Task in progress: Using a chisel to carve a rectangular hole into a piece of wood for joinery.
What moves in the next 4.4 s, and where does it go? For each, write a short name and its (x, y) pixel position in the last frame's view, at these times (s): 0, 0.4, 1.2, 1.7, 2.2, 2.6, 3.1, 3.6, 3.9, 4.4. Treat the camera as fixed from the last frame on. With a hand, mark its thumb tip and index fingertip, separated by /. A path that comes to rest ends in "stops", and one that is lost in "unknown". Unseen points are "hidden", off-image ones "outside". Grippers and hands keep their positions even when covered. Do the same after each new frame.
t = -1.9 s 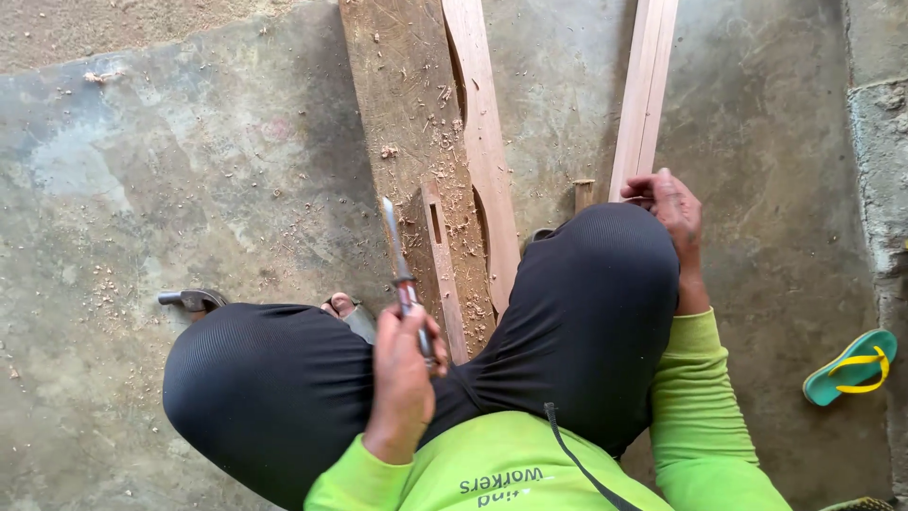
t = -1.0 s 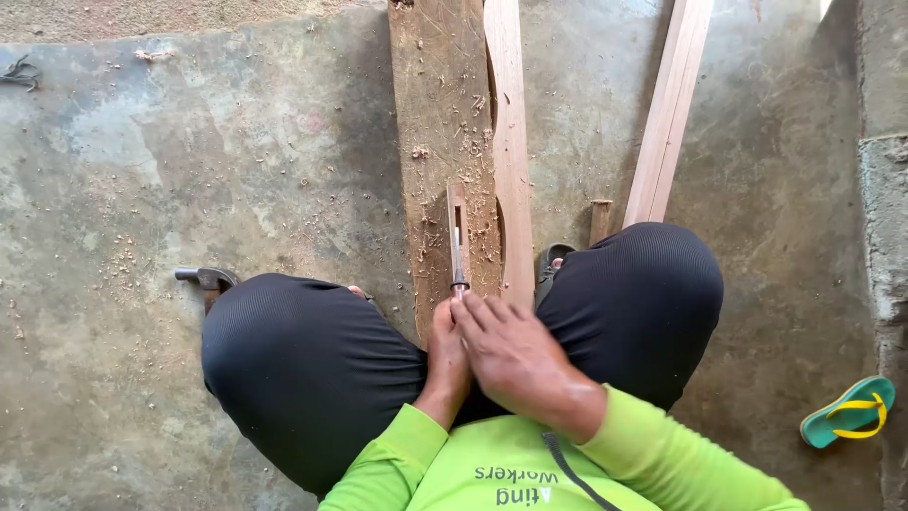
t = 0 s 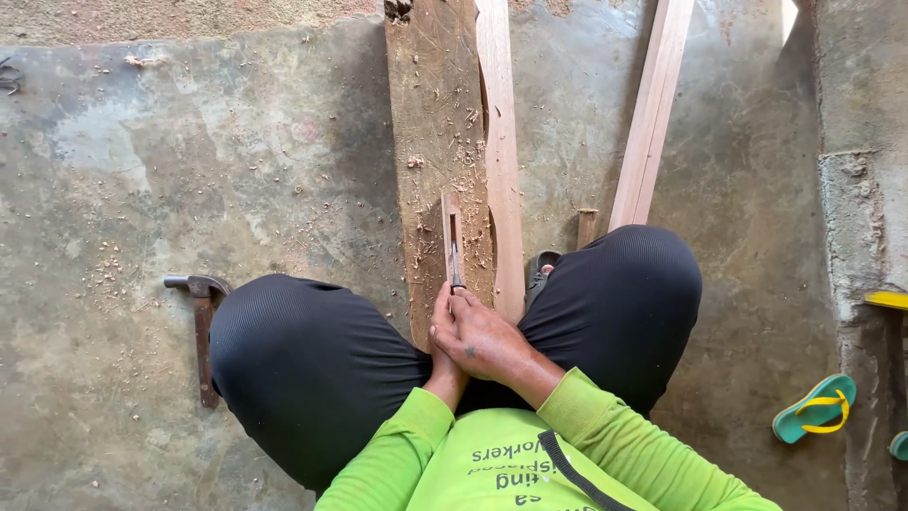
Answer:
chisel with dark red handle: (458, 287) (460, 284) (462, 290) (459, 274) (460, 276) (459, 277) (462, 272) (463, 285) (458, 287) (459, 264)
left hand: (444, 298)/(458, 280) (447, 304)/(454, 279) (452, 302)/(455, 278) (447, 289)/(460, 266) (444, 276)/(467, 275) (440, 278)/(464, 275) (446, 278)/(466, 270) (452, 275)/(472, 288) (441, 275)/(462, 286) (443, 257)/(461, 277)
right hand: (434, 331)/(452, 302) (440, 331)/(459, 308) (439, 334)/(460, 311) (437, 320)/(460, 289) (435, 316)/(460, 294) (436, 317)/(460, 290) (438, 315)/(462, 282) (442, 331)/(462, 297) (437, 336)/(457, 292) (442, 317)/(464, 280)

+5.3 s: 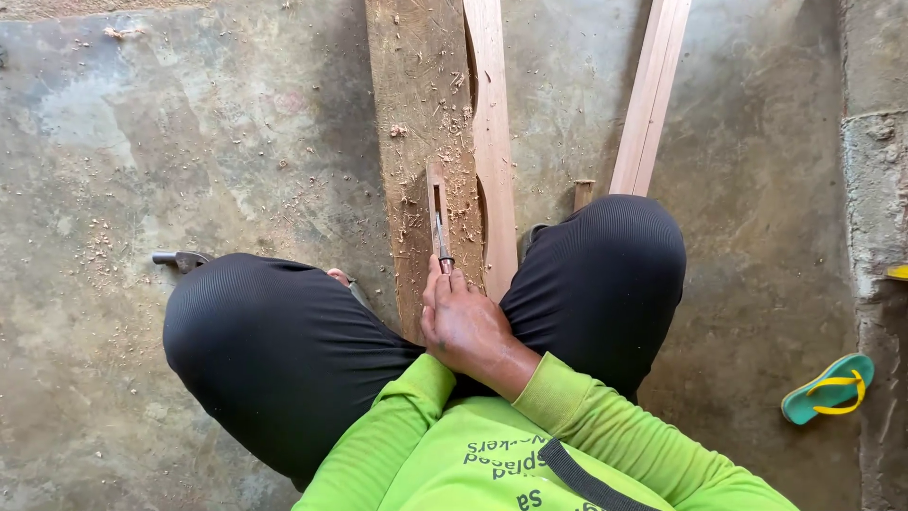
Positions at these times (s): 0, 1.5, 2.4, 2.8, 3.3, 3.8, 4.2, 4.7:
left hand: (427, 291)/(443, 259) (440, 295)/(450, 262) (442, 267)/(455, 246) (441, 263)/(457, 246) (432, 284)/(445, 265) (438, 281)/(442, 263) (449, 288)/(448, 264) (441, 267)/(453, 248)

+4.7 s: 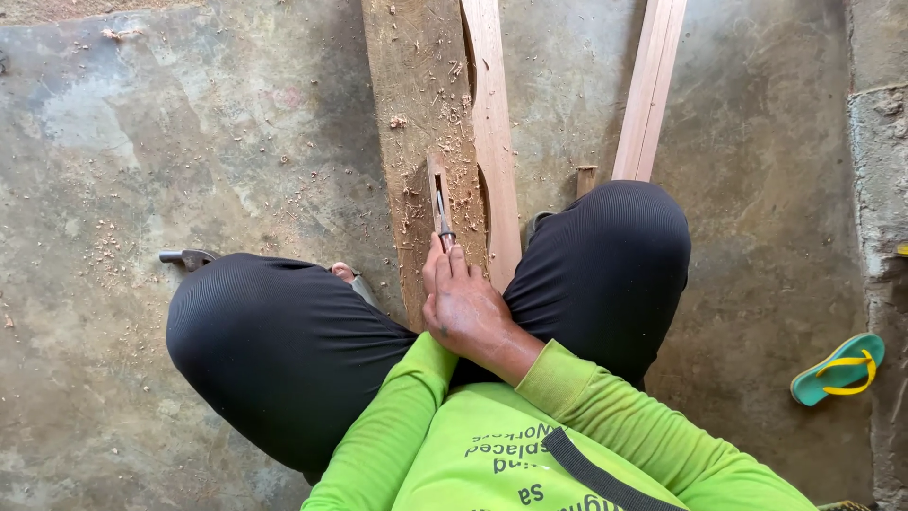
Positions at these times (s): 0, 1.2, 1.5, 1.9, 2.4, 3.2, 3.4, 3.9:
chisel with dark red handle: (447, 237) (447, 252) (443, 246) (445, 262) (442, 250) stops
left hand: (440, 258)/(452, 238) (451, 264)/(459, 270) (448, 257)/(456, 263) (446, 269)/(462, 274) (443, 256)/(457, 270) (415, 313)/(434, 262) stops
right hand: (431, 300)/(447, 262) (425, 310)/(445, 277) (424, 308)/(444, 270) (419, 321)/(436, 279) (425, 311)/(443, 266) (420, 318)/(448, 272) (426, 316)/(452, 272) (425, 311)/(447, 265)

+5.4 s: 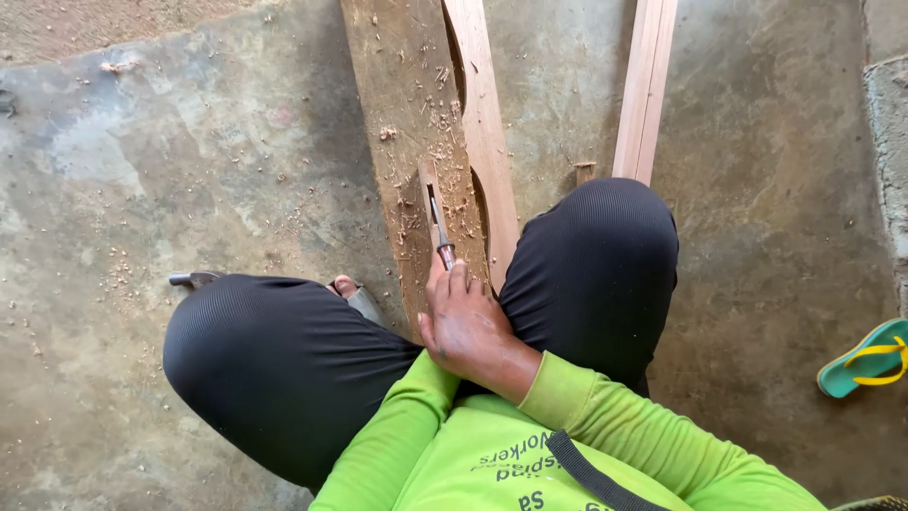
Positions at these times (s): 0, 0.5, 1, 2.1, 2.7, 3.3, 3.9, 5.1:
left hand: (427, 294)/(448, 247) (417, 297)/(437, 257) (412, 297)/(434, 259) (389, 318)/(413, 279) (382, 331)/(406, 292) (386, 328)/(408, 291) (416, 322)/(438, 282) (399, 191)/(394, 190)
right hand: (424, 319)/(453, 273) (418, 322)/(450, 281) (429, 324)/(450, 267) (420, 341)/(442, 278) (420, 342)/(445, 283) (418, 350)/(446, 296) (421, 350)/(446, 295) (413, 435)/(423, 398)

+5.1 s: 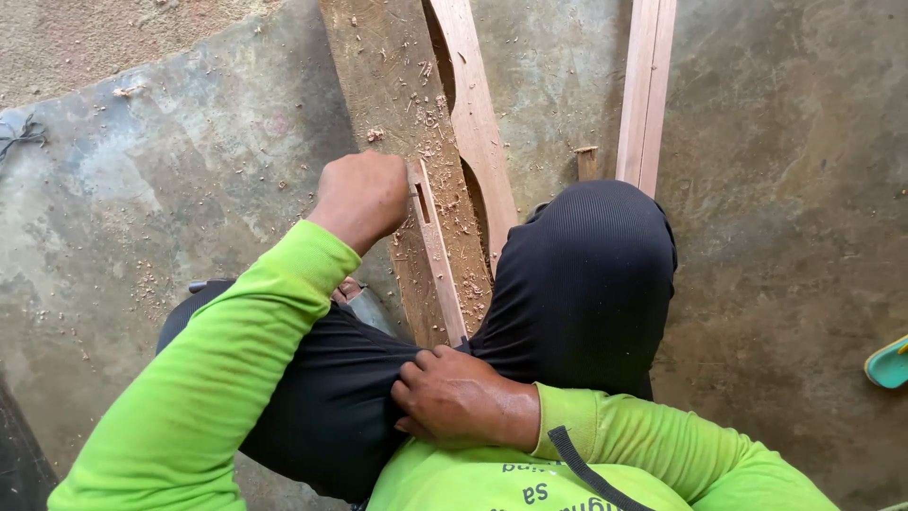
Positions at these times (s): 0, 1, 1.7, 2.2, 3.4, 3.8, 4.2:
left hand: (386, 197)/(383, 195) (432, 195)/(437, 190) (409, 175)/(406, 177) (445, 197)/(449, 186) (429, 189)/(431, 188) (427, 186)/(430, 186) (384, 179)/(388, 177)
right hand: (404, 433)/(416, 397) (399, 413)/(419, 382) (401, 407)/(420, 379) (401, 407)/(421, 377) (406, 404)/(425, 375) stops

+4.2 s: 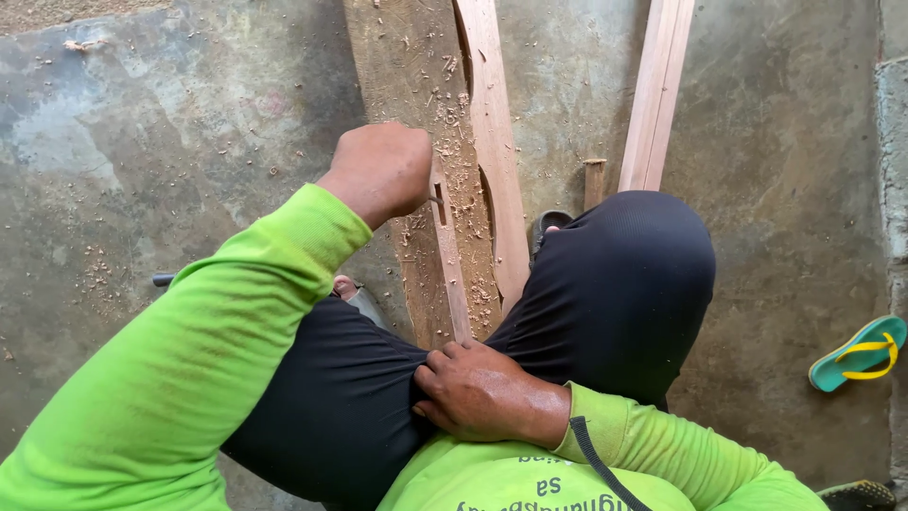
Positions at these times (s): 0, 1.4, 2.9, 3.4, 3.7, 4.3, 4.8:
chisel with dark red handle: (428, 197) (416, 174) stops
left hand: (402, 174)/(402, 171) (418, 174)/(433, 134) (422, 128)/(427, 95) (409, 140)/(419, 123) (405, 139)/(414, 131) (403, 134)/(415, 124) (401, 137)/(414, 107)
right hand: (422, 415)/(437, 388) (352, 82)/(385, 92) (410, 37)/(387, 70) (397, 43)/(380, 77) (398, 69)/(384, 97) (404, 64)/(386, 88) (411, 70)/(387, 104)

